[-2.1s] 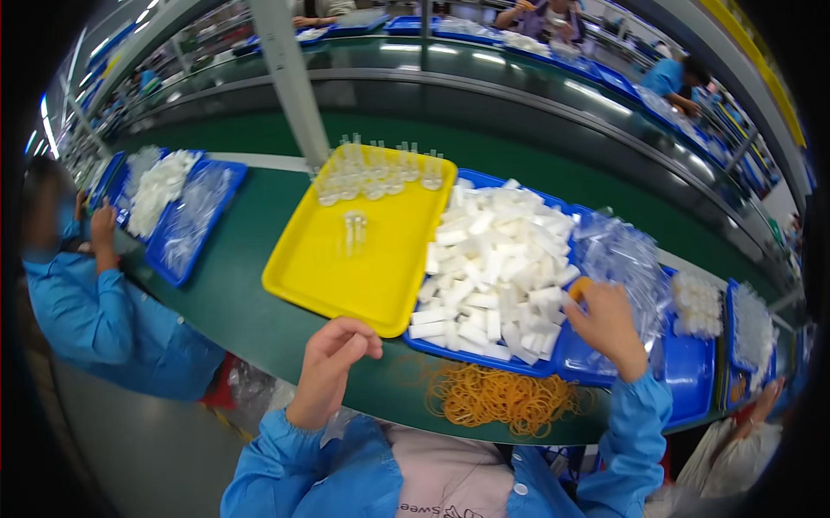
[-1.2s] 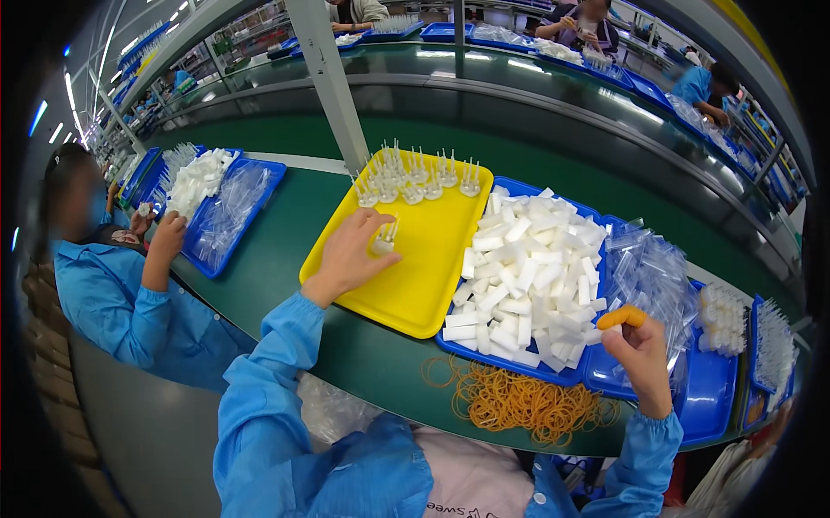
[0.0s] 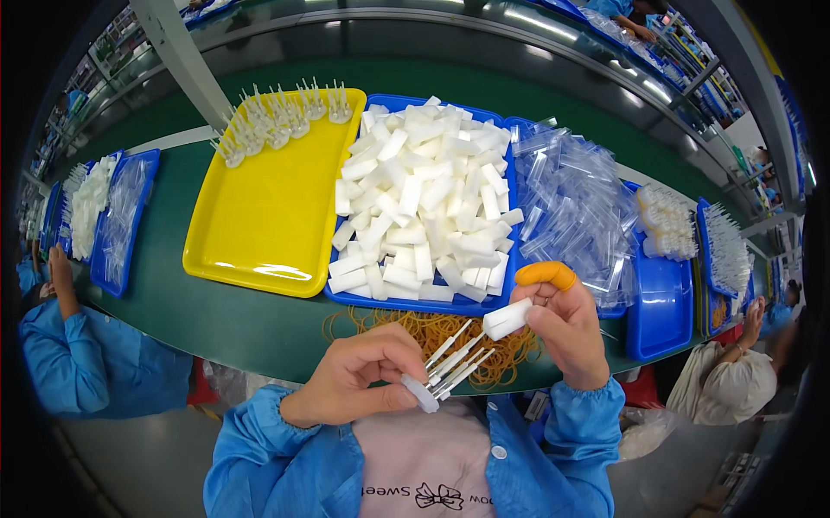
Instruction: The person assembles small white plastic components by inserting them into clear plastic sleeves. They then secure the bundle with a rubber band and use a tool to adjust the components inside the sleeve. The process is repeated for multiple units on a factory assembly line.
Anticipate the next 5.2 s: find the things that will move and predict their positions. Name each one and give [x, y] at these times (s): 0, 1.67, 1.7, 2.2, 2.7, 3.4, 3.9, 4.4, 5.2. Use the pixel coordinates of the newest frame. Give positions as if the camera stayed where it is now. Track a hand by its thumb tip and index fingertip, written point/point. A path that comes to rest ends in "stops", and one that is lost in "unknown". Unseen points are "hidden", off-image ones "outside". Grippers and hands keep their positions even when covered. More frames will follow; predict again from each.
white pronged plastic holder: [437, 377] [428, 360] [431, 360] [431, 357] [422, 362] [425, 355] [409, 336] [414, 335] [420, 343]
white foam piece: [507, 319] [446, 350] [449, 350] [448, 349] [444, 363] [451, 358] [432, 328] [436, 331] [441, 346]
white foam piece: hidden [482, 268] [480, 271] [469, 308] [467, 336] [445, 346] [425, 321] [429, 325] [435, 339]
white foam piece: hidden hidden hidden hidden hidden hidden hidden [471, 266] [458, 301]
left hand: [412, 403]/[421, 376] [411, 380]/[411, 355] [416, 381]/[416, 357] [415, 375]/[431, 359] [416, 382]/[422, 343] [417, 368]/[419, 346] [395, 350]/[395, 333] [399, 353]/[406, 336] [403, 362]/[416, 348]
right hand: [528, 312]/[520, 274] [497, 266]/[481, 232] [497, 269]/[479, 234] [482, 296]/[466, 275] [483, 324]/[480, 307] [459, 331]/[459, 321] [444, 279]/[451, 256] [491, 262]/[482, 236] [478, 293]/[463, 268]

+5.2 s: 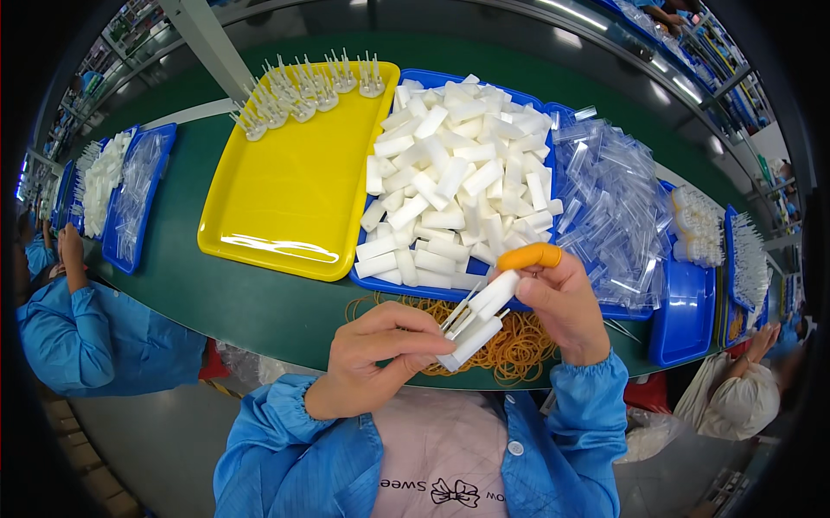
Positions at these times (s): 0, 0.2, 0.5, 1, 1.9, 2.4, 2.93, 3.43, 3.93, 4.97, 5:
white pronged plastic holder: [456, 342] [455, 341] [457, 358] [454, 337] [466, 352] [469, 361] [475, 327] [480, 309] [477, 308] [468, 350] [466, 345]
white foam piece: [475, 342] [474, 341] [480, 360] [470, 334] hidden hidden hidden hidden hidden hidden hidden
white foam piece: [468, 334] [466, 334] [474, 353] [463, 322] hidden hidden hidden hidden hidden hidden hidden
white foam piece: [494, 294] [491, 308] [468, 345] [450, 316] hidden hidden hidden hidden hidden hidden hidden
white foam piece: hidden hidden hidden [540, 237] [504, 309] [506, 330] [504, 314] [507, 297] [505, 297] [489, 340] [486, 336]
left hand: [432, 357]/[448, 344] [431, 356]/[450, 342] [438, 363]/[449, 334] [433, 352]/[443, 334] [436, 375]/[461, 370] [445, 392]/[471, 383] [456, 355]/[438, 317] [470, 343]/[460, 306] [467, 344]/[458, 318] [453, 366]/[457, 340] [451, 364]/[453, 338]
right hand: [516, 287]/[501, 260] [511, 294]/[499, 278] [493, 338]/[487, 317] [539, 248]/[545, 223] [526, 291]/[519, 282] [518, 311]/[520, 299] [525, 299]/[527, 289] [532, 283]/[530, 278] [527, 281]/[525, 277] [514, 327]/[512, 306] [516, 323]/[513, 299]

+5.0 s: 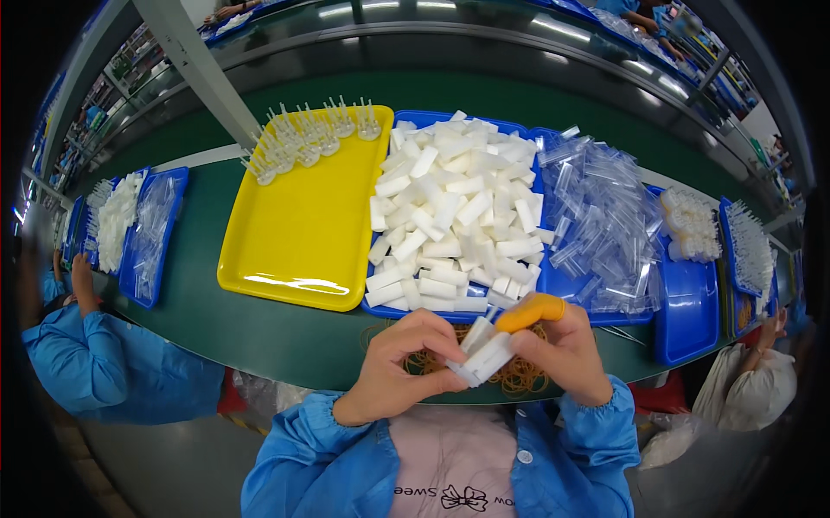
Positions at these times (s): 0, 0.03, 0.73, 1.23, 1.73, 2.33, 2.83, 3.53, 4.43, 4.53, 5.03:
white pronged plastic holder: [472, 363] [471, 359] [464, 340] [490, 364] [496, 376] [494, 382] [471, 350] [454, 333] [469, 349] [468, 349] [460, 352]
white foam piece: [490, 352] [488, 350] [477, 330] [505, 364] hidden hidden hidden hidden hidden hidden hidden
white foam piece: hidden hidden [539, 235] [545, 305] [525, 349] [499, 371] hidden hidden hidden hidden hidden
clear plastic sleeve: hidden hidden hidden hidden hidden hidden hidden hidden [546, 324] [547, 327] [525, 347]
left hand: [461, 379]/[462, 354] [458, 377]/[458, 353] [445, 357]/[448, 341] [462, 391]/[487, 381] [467, 399]/[495, 393] [471, 402]/[491, 390] [472, 375]/[463, 314] [430, 335]/[455, 304] [476, 371]/[475, 310] [476, 373]/[469, 311] [467, 377]/[464, 335]
right hand: [512, 339]/[509, 320] [513, 335]/[509, 314] [535, 267]/[541, 251] [567, 288]/[553, 287] [534, 331]/[529, 327] [507, 362]/[509, 354] [555, 307]/[555, 282] [574, 296]/[563, 279] [556, 328]/[567, 306] [560, 320]/[575, 300] [527, 350]/[547, 328]

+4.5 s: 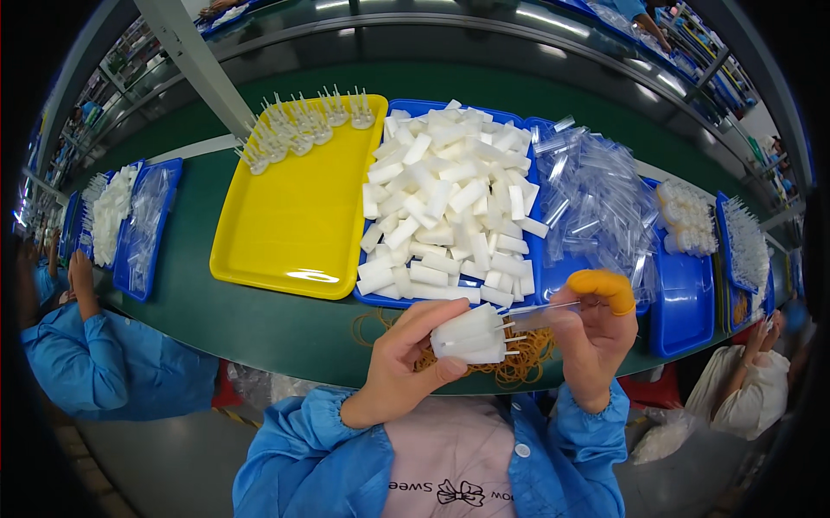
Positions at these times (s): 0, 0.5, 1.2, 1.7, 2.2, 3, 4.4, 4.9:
white pronged plastic holder: [459, 338] [451, 341] [442, 316] [459, 323] [469, 337] [446, 306] [487, 344] [481, 330]
clear plastic sleeve: [539, 315] [517, 335] [504, 323] [518, 325] [489, 349] [461, 320] [505, 357] hidden
left hand: [467, 362]/[460, 300] [458, 367]/[455, 323] [451, 340]/[452, 306] [447, 346]/[449, 303] [456, 358]/[456, 316] [431, 328]/[426, 285] [469, 371]/[484, 319] [469, 352]/[468, 301]
right hand: [552, 308]/[568, 287] [519, 338]/[539, 316] [518, 331]/[526, 307] [537, 333]/[549, 309] [507, 357]/[519, 338] [563, 260]/[559, 239] [556, 335]/[569, 293] [554, 340]/[562, 309]

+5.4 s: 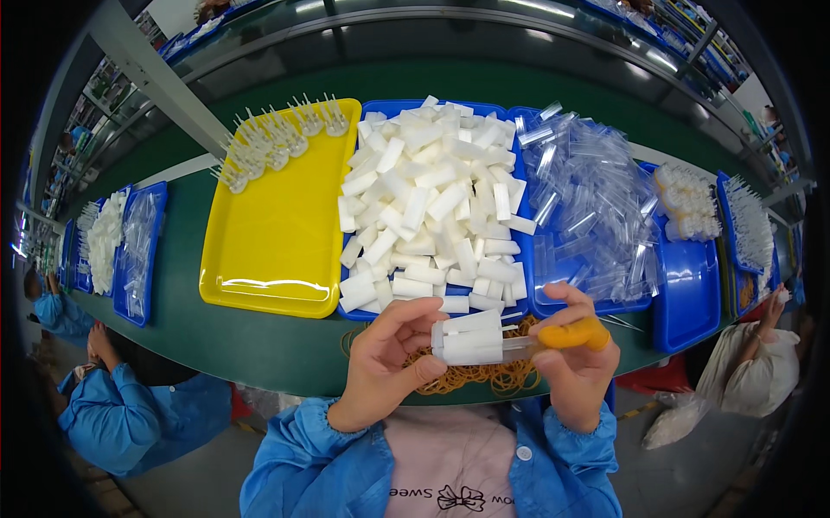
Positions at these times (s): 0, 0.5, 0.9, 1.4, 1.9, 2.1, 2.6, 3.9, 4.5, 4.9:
white pronged plastic holder: [458, 341] [466, 360] [449, 334] [451, 337] [458, 340] [457, 340] [458, 343] [481, 367] [484, 373] [485, 373]
clear plastic sleeve: [510, 350] [484, 370] [464, 346] [466, 349] [475, 353] [474, 352] [473, 355] hidden hidden hidden
clear plastic sleeve: hidden hidden hidden [552, 257] [594, 280] [586, 306] [582, 340] [543, 351] [549, 357] [550, 353]
left hand: [447, 366]/[443, 318] [454, 393]/[449, 342] [436, 363]/[424, 297] [437, 362]/[427, 299] [447, 366]/[447, 308] [446, 366]/[446, 306] [446, 368]/[447, 309] [471, 397]/[480, 348] [471, 403]/[484, 358] [472, 403]/[484, 354]
right hand: [530, 355]/[542, 335] [503, 376]/[516, 355] [549, 270]/[558, 240] [562, 283]/[561, 257] [595, 318]/[606, 246] [577, 333]/[586, 267] [586, 344]/[578, 325] [551, 354]/[541, 333] [543, 371]/[556, 336] [551, 359]/[554, 337]

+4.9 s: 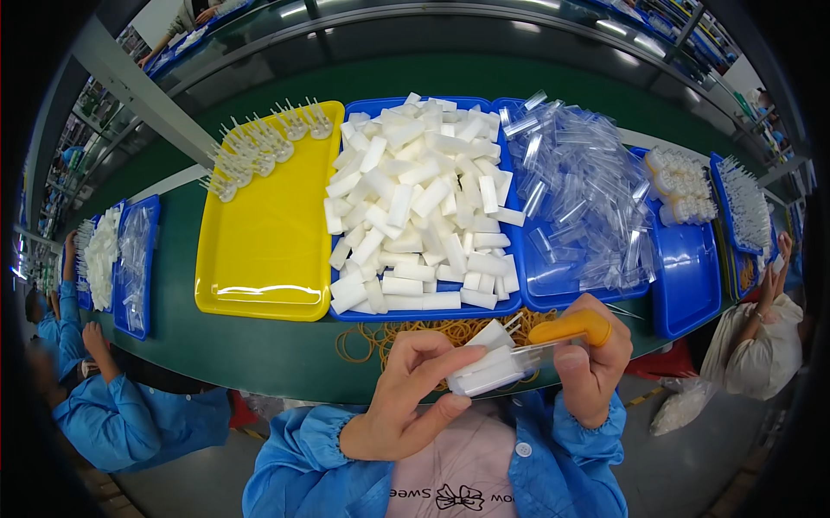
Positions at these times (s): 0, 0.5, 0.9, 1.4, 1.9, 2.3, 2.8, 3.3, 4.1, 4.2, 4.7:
white pronged plastic holder: [477, 368] [472, 364] [485, 372] [479, 366] [459, 343] [465, 359] [450, 334] [447, 332] [461, 348] [463, 347] [470, 352]
clear plastic sleeve: [542, 346] [536, 336] [533, 343] [526, 347] [511, 340] [494, 367] [472, 344] [467, 342] hidden hidden hidden
clear plastic sleeve: hidden hidden hidden hidden hidden hidden hidden hidden [529, 305] [527, 309] [520, 321]
left hand: [467, 399]/[476, 349] [462, 396]/[468, 343] [467, 406]/[480, 353] [467, 393]/[471, 344] [448, 370]/[446, 328] [455, 390]/[446, 347] [437, 362]/[431, 319] [432, 358]/[425, 319] [453, 382]/[438, 341] [453, 381]/[437, 339] [459, 386]/[467, 341]
right hand: [544, 352]/[546, 328] [536, 341]/[536, 326] [536, 344]/[531, 329] [535, 343]/[527, 333] [538, 336]/[548, 314] [517, 369]/[530, 345] [539, 306]/[538, 285] [562, 252]/[566, 234] [536, 306]/[550, 256] [527, 314]/[543, 265] [517, 332]/[533, 293]

